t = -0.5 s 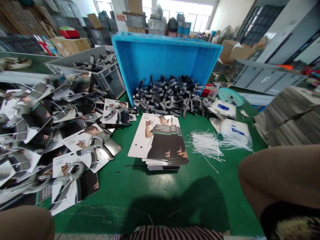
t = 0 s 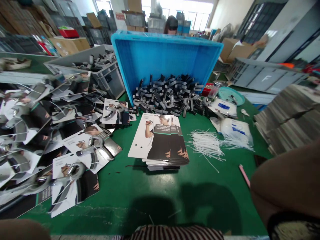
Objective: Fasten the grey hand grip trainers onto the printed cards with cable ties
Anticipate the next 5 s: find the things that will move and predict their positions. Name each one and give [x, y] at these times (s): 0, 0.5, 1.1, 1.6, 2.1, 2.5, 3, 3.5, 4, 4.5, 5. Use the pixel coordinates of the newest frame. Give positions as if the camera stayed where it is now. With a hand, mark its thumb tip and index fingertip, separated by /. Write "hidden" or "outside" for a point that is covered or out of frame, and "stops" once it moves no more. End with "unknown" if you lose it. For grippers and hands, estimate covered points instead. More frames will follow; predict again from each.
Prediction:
printed backing card: [156, 138] [156, 138] [156, 138] [156, 138] [155, 138] [158, 142] [145, 156] [145, 156] [146, 156] [143, 156] [142, 156]
white cable tie: hidden hidden hidden [182, 164] [174, 161] [186, 132] [145, 129] [144, 133] hidden hidden hidden

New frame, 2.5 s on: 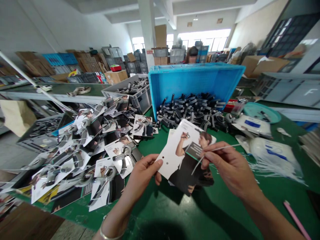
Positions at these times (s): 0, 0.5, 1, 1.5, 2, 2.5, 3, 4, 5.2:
printed backing card: [184, 157] [172, 168] [171, 168] [172, 168] [169, 168] [169, 168] [167, 169] [173, 152] [185, 158]
white cable tie: [212, 150] [173, 144] [171, 147] hidden hidden hidden hidden [166, 166] [181, 170]
left hand: [163, 160]/[165, 158] [157, 156]/[159, 158] [150, 157]/[154, 156] [156, 170]/[155, 170] [161, 165]/[162, 160] [162, 165]/[162, 159] [157, 164]/[152, 155] [156, 159]/[153, 157] [156, 163]/[159, 158]
right hand: [207, 153]/[205, 151] [168, 145]/[166, 146] [166, 148]/[164, 149] [163, 155]/[161, 155] [161, 154]/[158, 156] [164, 155]/[158, 158] [160, 161]/[157, 160] [219, 148]/[217, 146] [208, 123]/[206, 124]

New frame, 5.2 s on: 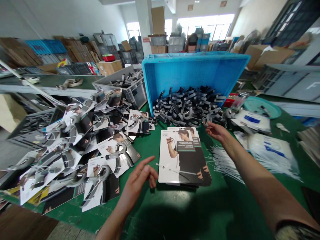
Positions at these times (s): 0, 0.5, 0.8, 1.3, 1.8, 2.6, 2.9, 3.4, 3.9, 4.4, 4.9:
grey hand grip trainer: hidden [187, 134] [177, 142] [179, 154] [178, 154] [179, 156] [178, 157] [178, 152] [177, 156] [177, 148] [176, 148]
white cable tie: [176, 171] [176, 171] [176, 171] [176, 171] [176, 171] hidden hidden hidden hidden hidden [172, 163]
left hand: [149, 165]/[153, 158] [173, 143]/[172, 130] [165, 140]/[167, 136] [170, 148]/[172, 147] [177, 146]/[179, 144] [177, 148]/[179, 148] [178, 152]/[180, 152] [189, 171]/[188, 172] [186, 184]/[171, 163] [169, 167]/[170, 164] [171, 163]/[174, 160]
right hand: [206, 120]/[204, 121] [189, 159]/[176, 158] [199, 144]/[189, 139] [192, 160]/[191, 147] [180, 155]/[180, 157] [180, 157]/[181, 160] [180, 154]/[179, 157] [182, 151]/[179, 140] [190, 158]/[185, 151] [180, 164]/[182, 166] [177, 161]/[173, 160]

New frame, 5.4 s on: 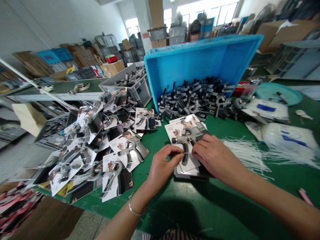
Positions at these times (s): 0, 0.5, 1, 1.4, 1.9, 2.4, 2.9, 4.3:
printed backing card: [190, 144] [191, 145] [191, 144] [191, 145] [188, 147] [97, 149] stops
printed backing card: hidden hidden hidden hidden hidden [194, 149] [193, 146] [186, 148]
grey hand grip trainer: [187, 141] [187, 141] [187, 141] [186, 141] [186, 143] [98, 153] stops
white cable tie: hidden hidden hidden hidden hidden hidden [239, 159] [207, 147]
left hand: [182, 155]/[183, 154] [183, 156]/[183, 154] [181, 155]/[182, 154] [177, 150]/[178, 154] [172, 153]/[172, 149] [106, 166]/[104, 166] [183, 141]/[176, 133] [184, 159]/[180, 149]
right hand: [193, 151]/[198, 157] [192, 151]/[195, 156] [187, 154]/[191, 157] [185, 154]/[187, 155] [200, 152]/[200, 153] [245, 171]/[243, 171] [241, 161]/[242, 164] [192, 152]/[192, 155]

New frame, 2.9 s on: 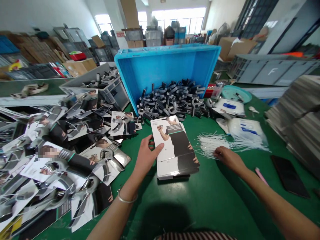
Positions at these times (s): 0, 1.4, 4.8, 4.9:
printed backing card: [175, 145] [168, 148] [163, 152] [161, 152]
white cable tie: [214, 152] [182, 146] hidden hidden
left hand: [162, 143]/[155, 135] [162, 162]/[158, 151] unknown
right hand: [215, 153]/[216, 156] [168, 153]/[169, 156] [151, 152]/[146, 154] [149, 155]/[147, 155]

